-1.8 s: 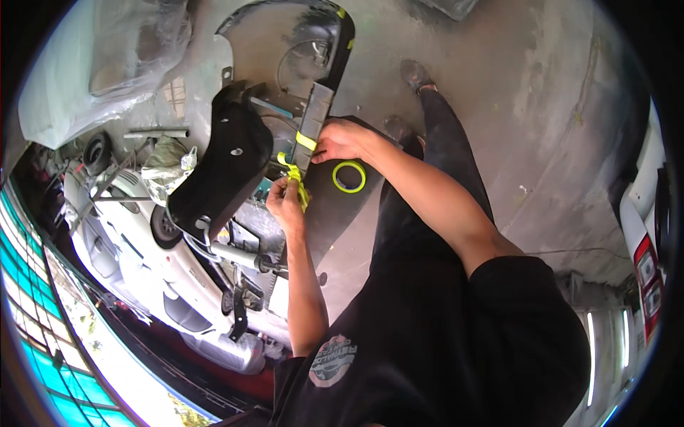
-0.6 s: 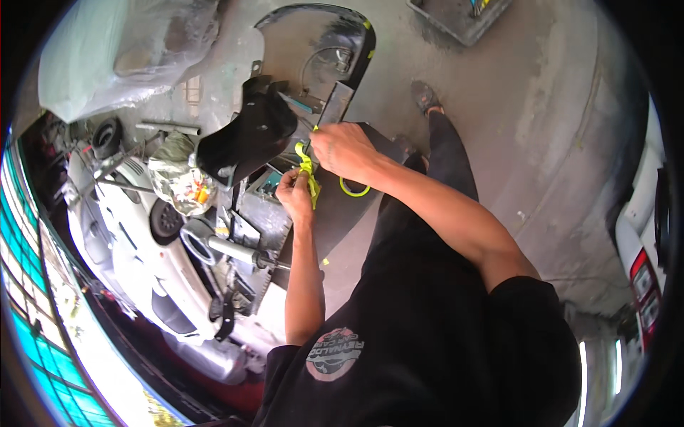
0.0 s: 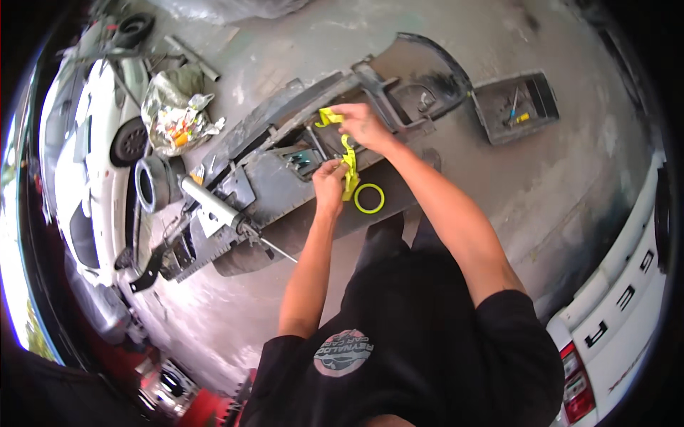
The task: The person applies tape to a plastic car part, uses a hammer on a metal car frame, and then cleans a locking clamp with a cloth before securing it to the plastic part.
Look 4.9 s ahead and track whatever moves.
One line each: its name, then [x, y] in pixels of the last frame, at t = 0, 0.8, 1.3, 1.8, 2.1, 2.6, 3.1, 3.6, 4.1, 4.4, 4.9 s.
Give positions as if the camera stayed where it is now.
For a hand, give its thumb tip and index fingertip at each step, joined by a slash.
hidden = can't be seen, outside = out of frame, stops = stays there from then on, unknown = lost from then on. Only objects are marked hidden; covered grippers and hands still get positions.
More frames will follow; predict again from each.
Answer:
crumpled yellow masking tape: [349, 171] [369, 203] [402, 241] [450, 217] [438, 223] [417, 252] [398, 278] [330, 311] [270, 334] [250, 321] hidden
short yellow tape strip: [329, 116] [380, 209] hidden hidden hidden hidden hidden hidden hidden hidden hidden
left hand: [349, 158]/[350, 156] [366, 189]/[366, 185] [397, 221]/[402, 213] [445, 215]/[446, 192] [435, 207]/[438, 187] [457, 229]/[430, 201] [384, 266]/[390, 252] [325, 295]/[323, 289] [264, 333]/[258, 324] [251, 327]/[250, 316] [227, 323]/[227, 315]
right hand: [349, 117]/[340, 106] [387, 217]/[382, 205] [397, 232]/[390, 218] [451, 209]/[453, 203] [444, 226]/[447, 214] [486, 173]/[478, 175] [391, 276]/[383, 272] [333, 326]/[319, 323] [268, 333]/[263, 329] [251, 318]/[245, 318] [227, 330]/[222, 324]

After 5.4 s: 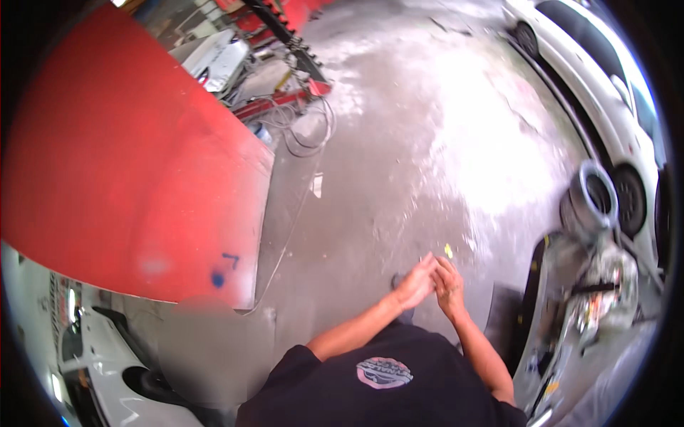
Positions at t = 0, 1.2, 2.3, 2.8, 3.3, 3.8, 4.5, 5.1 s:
crumpled yellow masking tape: hidden [384, 62] [350, 20] [325, 21] [299, 22] [284, 38] [262, 74] [262, 79]
left hand: [432, 256]/[439, 252] [380, 58]/[388, 59] [349, 20]/[350, 19] [322, 19]/[325, 19] [297, 21]/[300, 21] [282, 35]/[279, 37] [265, 73]/[264, 74] [262, 92]/[263, 94]
right hand: [436, 270]/[435, 260] [387, 54]/[384, 53] [351, 13]/[349, 14] [322, 17]/[319, 18] [297, 21]/[296, 22] [281, 36]/[281, 39] [254, 68]/[252, 70] [250, 75]/[243, 77]

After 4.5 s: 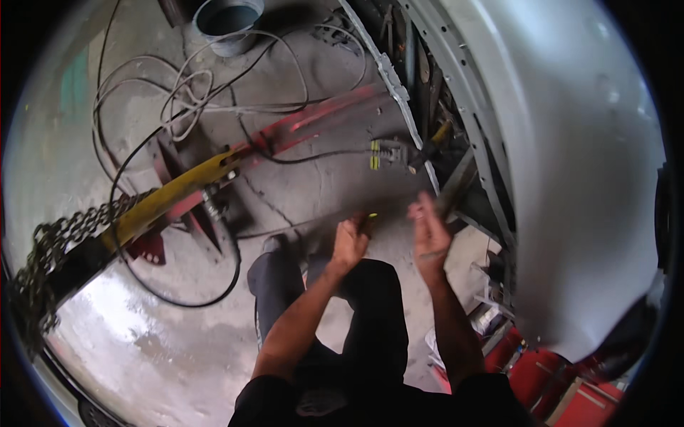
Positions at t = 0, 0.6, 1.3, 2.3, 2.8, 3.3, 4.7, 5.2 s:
crumpled yellow masking tape: [372, 216] [341, 180] [314, 151] stops
hammer with yellow and black handle: [432, 145] [427, 151] [429, 151] [418, 143] stops
long grey metal bar: hidden [406, 47] [406, 47] [406, 47] [406, 30] [406, 50] [411, 45] [411, 45]
left hand: [364, 223]/[364, 218] [368, 171]/[364, 171] [367, 175]/[363, 169] [332, 109]/[326, 98] [327, 113]/[327, 100] [329, 116]/[327, 103] [330, 125]/[325, 108] [331, 122]/[327, 106]
right hand: [416, 214]/[418, 195] [421, 174]/[439, 142] [423, 176]/[439, 141] [439, 113]/[447, 101] [402, 48]/[416, 39] [416, 63]/[417, 47] outside outside

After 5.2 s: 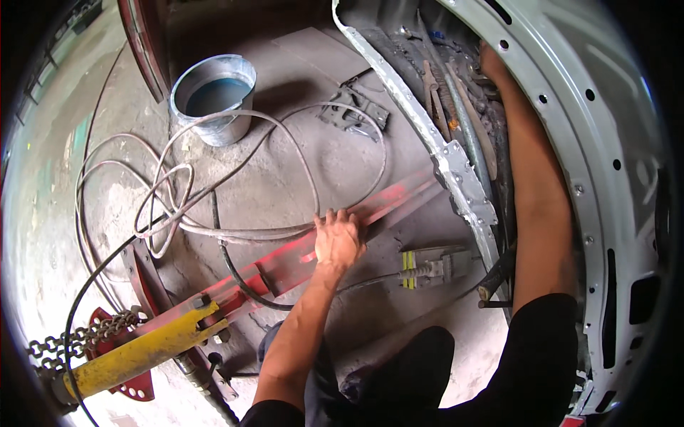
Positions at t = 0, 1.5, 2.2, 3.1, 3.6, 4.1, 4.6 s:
left hand: [361, 239]/[354, 217] [356, 234]/[351, 217] [359, 236]/[351, 219] [358, 240]/[351, 220] [355, 237]/[347, 217] [354, 221]/[344, 211] [364, 217]/[360, 206]
right hand: [491, 19]/[497, 20] [513, 82]/[517, 86] [491, 54]/[495, 59] [482, 55]/[485, 60] [513, 68]/[512, 73] [512, 114]/[506, 113] [514, 202]/[516, 171]

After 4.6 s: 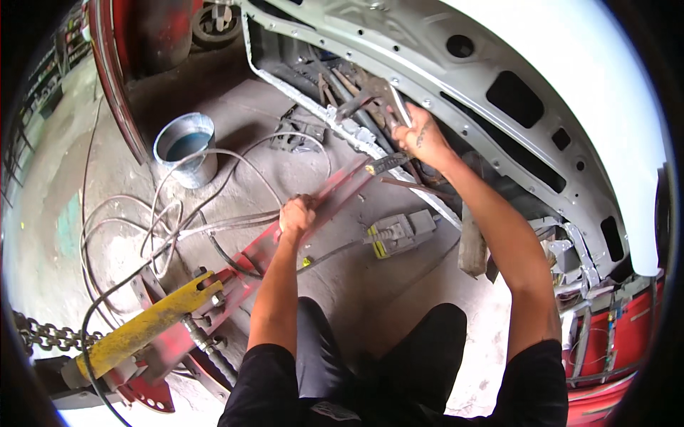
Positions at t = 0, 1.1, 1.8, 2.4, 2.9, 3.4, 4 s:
small locking C-clamp: [400, 107] [444, 204] [464, 418] outside hidden hidden hidden
large locking C-clamp: [358, 98] [383, 166] [333, 174] hidden hidden hidden hidden
left hand: [310, 202]/[305, 196] [378, 129]/[378, 145] [344, 191]/[336, 198] unknown
right hand: [391, 127]/[385, 108] [443, 231]/[446, 202] outside/[490, 415] outside unknown

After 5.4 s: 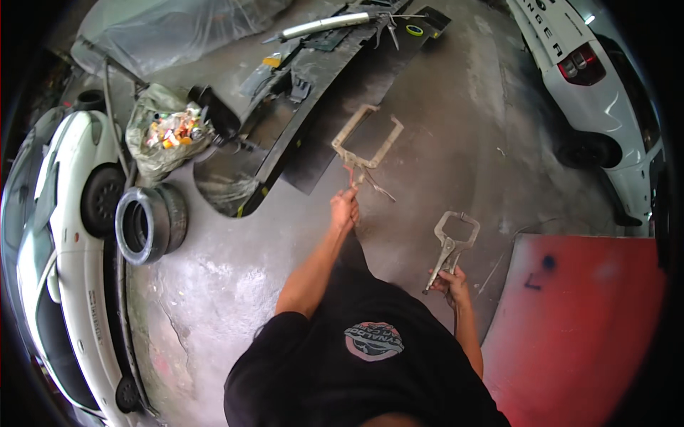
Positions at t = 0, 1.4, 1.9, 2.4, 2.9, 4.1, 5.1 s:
small locking C-clamp: [451, 246] [345, 195] [209, 271] [160, 238] [142, 205] [137, 153] [142, 171]
large locking C-clamp: [364, 147] [351, 107] stops
left hand: [355, 187]/[349, 193] [313, 192]/[303, 188] [186, 269]/[179, 264] [141, 230]/[137, 222] [129, 202]/[127, 197] [129, 141]/[131, 132] [133, 149]/[137, 134]
right hand: [442, 270]/[442, 263] [372, 211]/[372, 211] [232, 284]/[236, 283] [177, 256]/[180, 256] [152, 216]/[156, 214] [137, 175]/[142, 175] [141, 204]/[152, 185]

